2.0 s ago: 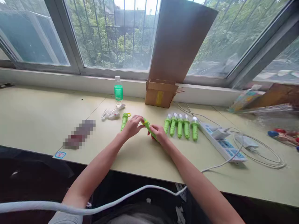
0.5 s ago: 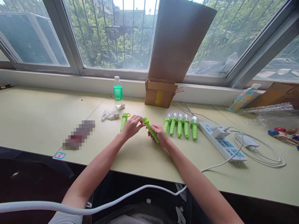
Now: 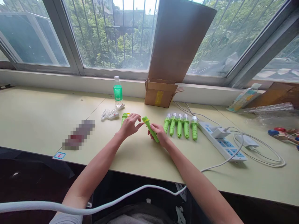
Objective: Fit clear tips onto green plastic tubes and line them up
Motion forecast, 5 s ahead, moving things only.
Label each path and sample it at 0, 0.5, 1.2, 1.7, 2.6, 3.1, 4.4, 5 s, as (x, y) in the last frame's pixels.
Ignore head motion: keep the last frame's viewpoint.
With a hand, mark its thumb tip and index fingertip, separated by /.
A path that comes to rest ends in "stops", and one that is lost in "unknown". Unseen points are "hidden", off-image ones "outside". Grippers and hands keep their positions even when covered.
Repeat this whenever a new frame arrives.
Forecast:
small white insert: hidden hidden hidden (129, 110) (138, 121) (138, 121) (140, 116) (141, 116)
left hand: (143, 123)/(141, 122) (125, 115)/(124, 113) (116, 120)/(117, 117) (130, 114)/(129, 109) (139, 120)/(140, 120) (141, 121)/(140, 118) (120, 117)/(119, 112) (124, 111)/(122, 107)
right hand: (150, 125)/(147, 128) (150, 126)/(147, 128) (150, 126)/(147, 128) (148, 127)/(147, 124) (148, 131)/(147, 127) (148, 131)/(147, 126) (147, 129)/(148, 129) (148, 129)/(148, 128)

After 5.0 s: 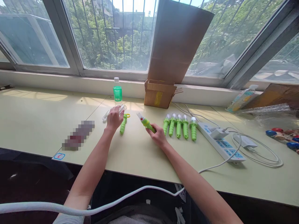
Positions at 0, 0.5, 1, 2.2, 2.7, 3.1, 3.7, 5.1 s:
green plastic tube: (149, 126) (148, 126) (147, 129) (147, 128) (147, 128) (146, 129) (146, 132) (146, 129)
clear plastic tip: (121, 110) (132, 115) (135, 121) (134, 120) (133, 120) (134, 120) (133, 120) hidden
left hand: (123, 112)/(122, 107) (131, 112)/(129, 113) (140, 121)/(138, 120) (140, 119)/(137, 118) (139, 119)/(137, 118) (140, 119)/(137, 118) (139, 119)/(138, 118) (139, 121)/(136, 122)
right hand: (147, 129)/(147, 128) (147, 129)/(146, 125) (146, 132)/(145, 126) (147, 132)/(146, 129) (146, 132)/(147, 129) (146, 133)/(146, 132) (145, 132)/(145, 137) (147, 131)/(146, 128)

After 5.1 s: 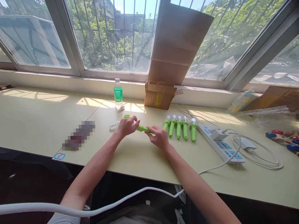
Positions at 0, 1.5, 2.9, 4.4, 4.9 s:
green plastic tube: (146, 129) (143, 129) (145, 132) (144, 131) (153, 125)
clear plastic tip: hidden hidden hidden (135, 123) (151, 114)
left hand: (139, 121)/(136, 123) (137, 118)/(135, 125) (139, 122)/(137, 122) (136, 116)/(133, 115) (119, 125)/(124, 117)
right hand: (147, 132)/(146, 129) (147, 133)/(145, 128) (144, 134)/(142, 131) (145, 136)/(142, 126) (154, 129)/(154, 119)

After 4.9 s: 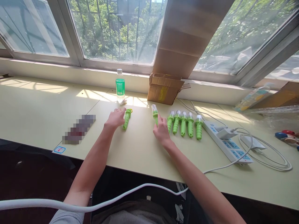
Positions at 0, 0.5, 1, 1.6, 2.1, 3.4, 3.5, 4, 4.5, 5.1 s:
green plastic tube: (156, 121) (162, 118) (166, 119) stops
green plastic tube: (127, 119) (127, 119) (127, 119) (128, 119) (139, 116) (149, 119) stops
yellow ring: (130, 111) (130, 111) (130, 111) (130, 111) (130, 111) (135, 112) (135, 112) (134, 112) (136, 113) (138, 113)
clear plastic tip: (154, 109) (164, 112) (166, 112) stops
left hand: (121, 119)/(126, 111) (119, 120)/(123, 115) (119, 118)/(122, 114) (131, 120)/(127, 119) (141, 117)/(138, 118) (134, 116)/(135, 115) (135, 115)/(135, 113) (134, 112)/(135, 109) (134, 113)/(138, 110) (137, 113)/(141, 112)
right hand: (157, 125)/(157, 114) (158, 124)/(156, 120) (153, 122)/(152, 117) (149, 122)/(148, 117) (143, 124)/(144, 119) (149, 125)/(148, 119) (149, 125)/(148, 119) (149, 125)/(148, 119) (148, 128)/(145, 120) (152, 126)/(148, 118)

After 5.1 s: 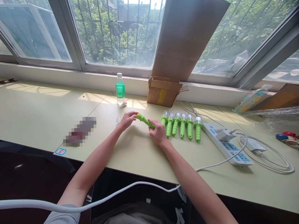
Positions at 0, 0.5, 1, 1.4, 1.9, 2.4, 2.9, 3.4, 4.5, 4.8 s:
left hand: (137, 115)/(140, 114) (142, 118)/(140, 116) (141, 120)/(138, 118) (142, 119)/(138, 117) (142, 119)/(138, 117) (141, 119)/(138, 116) (141, 119)/(139, 116) (141, 119)/(138, 118) (144, 122)/(139, 115) (144, 121)/(139, 116)

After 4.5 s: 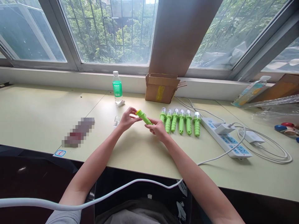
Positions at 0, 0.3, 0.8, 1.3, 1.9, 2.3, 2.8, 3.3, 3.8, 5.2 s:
right hand: (146, 126)/(144, 118) (146, 126)/(143, 119) (146, 124)/(145, 120) (149, 121)/(146, 121) (144, 124)/(146, 122) (147, 121)/(146, 126) (145, 124)/(146, 122) (148, 122)/(145, 123) (147, 121)/(148, 128) (147, 121)/(145, 126)

